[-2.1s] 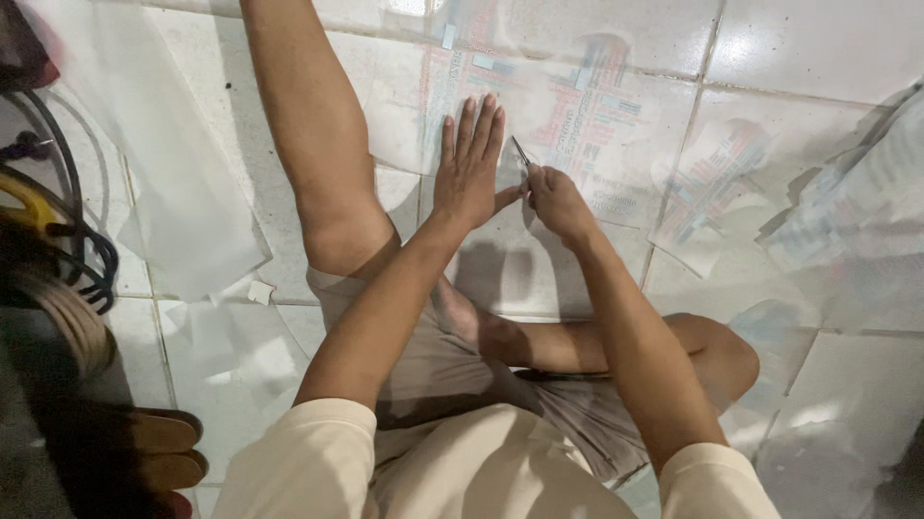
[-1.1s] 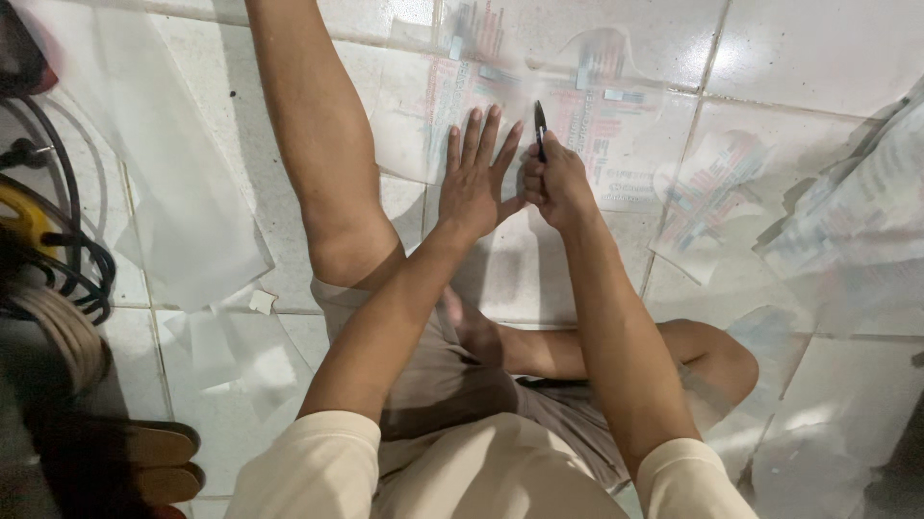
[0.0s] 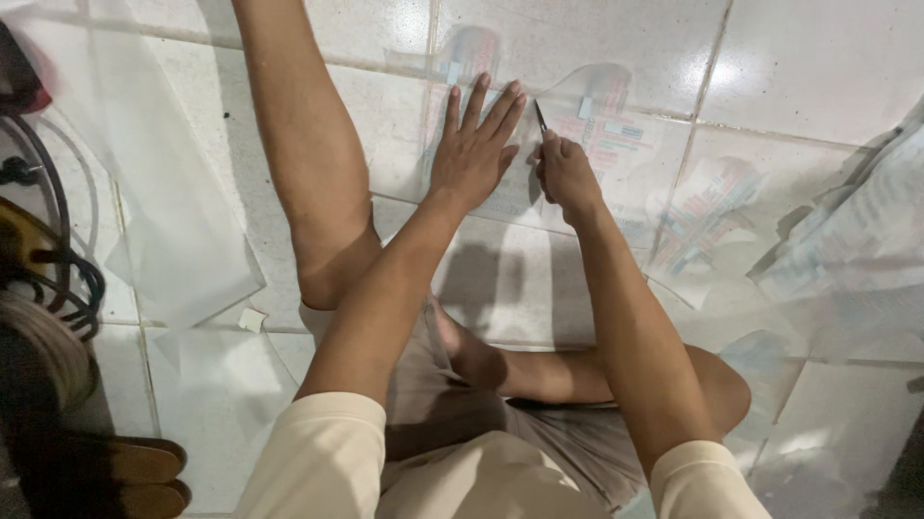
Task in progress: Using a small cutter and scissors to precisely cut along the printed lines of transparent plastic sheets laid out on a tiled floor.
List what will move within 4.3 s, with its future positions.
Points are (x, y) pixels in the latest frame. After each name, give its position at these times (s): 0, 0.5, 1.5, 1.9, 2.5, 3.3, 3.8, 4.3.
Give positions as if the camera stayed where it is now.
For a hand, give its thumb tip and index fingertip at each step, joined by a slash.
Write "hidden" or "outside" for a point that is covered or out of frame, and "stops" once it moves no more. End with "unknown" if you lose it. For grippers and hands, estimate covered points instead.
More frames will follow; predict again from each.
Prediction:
blue-handled thread snips: (543, 124) (671, 172) (571, 294) (585, 285) (573, 264) (572, 246) (570, 238) (563, 230)
printed clear plastic cutout: (462, 112) (468, 100) (466, 93) stops
printed clear plastic cutout: (601, 147) (601, 147) (601, 147) (591, 176) (595, 190) (596, 190) (601, 195) (605, 201)
left hand: (519, 146)/(523, 95) (505, 126)/(511, 71) (528, 180)/(516, 131) (564, 257)/(559, 194) (551, 266)/(572, 191) (542, 267)/(576, 189) (534, 264)/(579, 191) (522, 263)/(581, 186)
right hand: (549, 131)/(539, 161) (669, 187)/(645, 196) (573, 309)/(594, 279) (597, 296)/(576, 303) (584, 276)/(564, 292) (582, 258)/(570, 280) (582, 244)/(572, 270) (577, 233)/(577, 262)

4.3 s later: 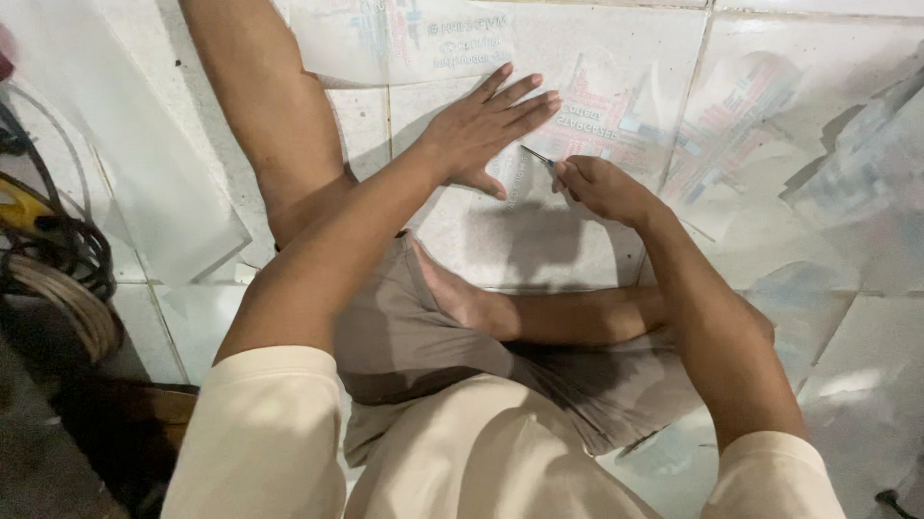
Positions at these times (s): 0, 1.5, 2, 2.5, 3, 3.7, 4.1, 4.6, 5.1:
blue-handled thread snips: (541, 159) (557, 198) (596, 275) (858, 400) (690, 168) (650, 180) (915, 390) outside hidden
printed clear plastic cutout: (599, 123) (570, 116) (570, 116) (570, 116) (570, 116) (569, 130) (871, 306) (879, 488) (872, 485)
small plastic offcut with blue text: hidden (492, 204) (539, 279) (784, 363) (776, 354) stops
left hand: (502, 201)/(557, 105) (466, 166)/(468, 131) (545, 280)/(535, 259) (532, 184)/(525, 162) (525, 193)/(524, 147) (531, 230)/(535, 177) (524, 253)/(528, 202) (539, 266)/(544, 217) (562, 275)/(573, 230)
right hand: (555, 161)/(560, 195) (545, 208)/(544, 210) (575, 280)/(578, 272) (823, 385)/(826, 401) (664, 177)/(667, 174) (637, 192)/(633, 191) (856, 368)/(865, 363) (833, 508)/(836, 509) (807, 314)/(809, 304)

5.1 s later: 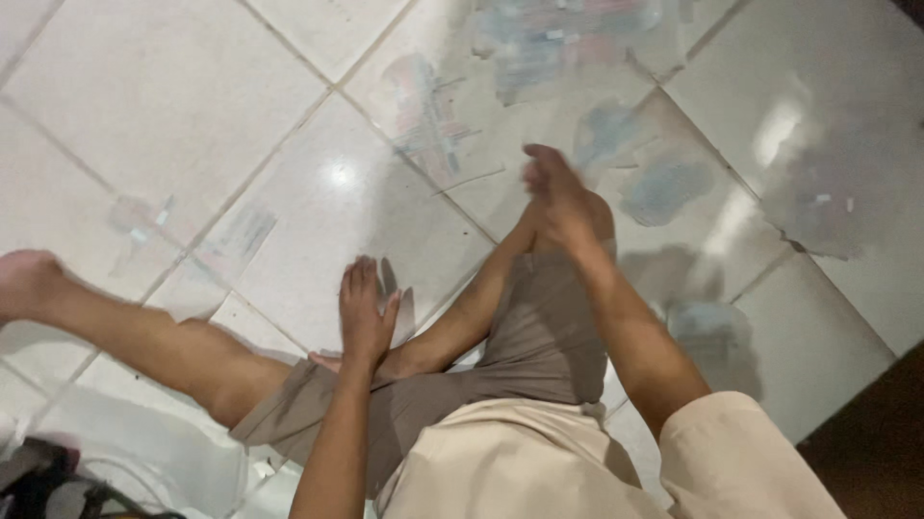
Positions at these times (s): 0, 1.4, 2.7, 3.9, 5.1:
blue-handled thread snips: hidden (680, 126) (372, 250) (371, 233) (319, 220)
printed clear plastic cutout: (176, 241) (176, 241) (272, 215) (287, 227) (278, 230)
printed clear plastic cutout: (422, 118) (566, 121) (811, 186) stops
left hand: (399, 294)/(374, 263) (300, 269)/(253, 254) (357, 286)/(325, 262) (346, 243)/(293, 210) (345, 248)/(292, 212)
right hand: (556, 159)/(557, 150) (649, 142)/(653, 140) (381, 253)/(381, 266) (380, 230)/(385, 251) (328, 217)/(321, 238)

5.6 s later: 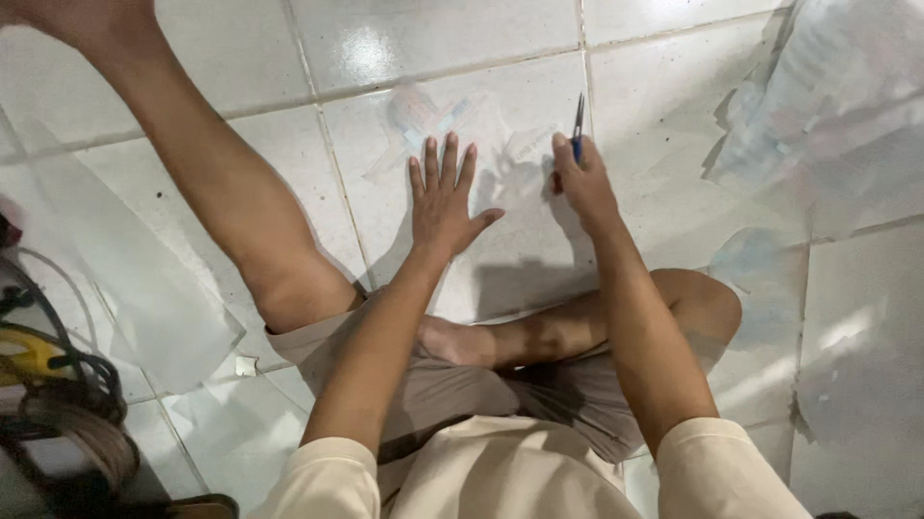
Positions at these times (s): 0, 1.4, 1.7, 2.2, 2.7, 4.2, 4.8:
blue-handled thread snips: (577, 130) (783, 373) (709, 317) (745, 383) hidden (639, 195) (576, 303)
printed clear plastic cutout: (440, 140) (493, 198) (539, 240) (688, 330) (879, 421) (894, 403) (894, 403)
small plastic offcut with blue text: (531, 156) (762, 329) stops
long printed clear plastic sheet: hidden hidden hidden hidden hidden (815, 151) (582, 147)
left hand: (502, 213)/(472, 146) (422, 215)/(418, 207) (449, 255)/(448, 247) (571, 337)/(573, 311) (547, 322)/(539, 301) (567, 168)/(555, 151) (560, 147)/(554, 101)
right hand: (565, 133)/(560, 156) (763, 357)/(754, 359) (703, 311)/(686, 307) (727, 362)/(729, 363) (855, 461)/(853, 451) (660, 211)/(658, 199) (578, 307)/(580, 295)

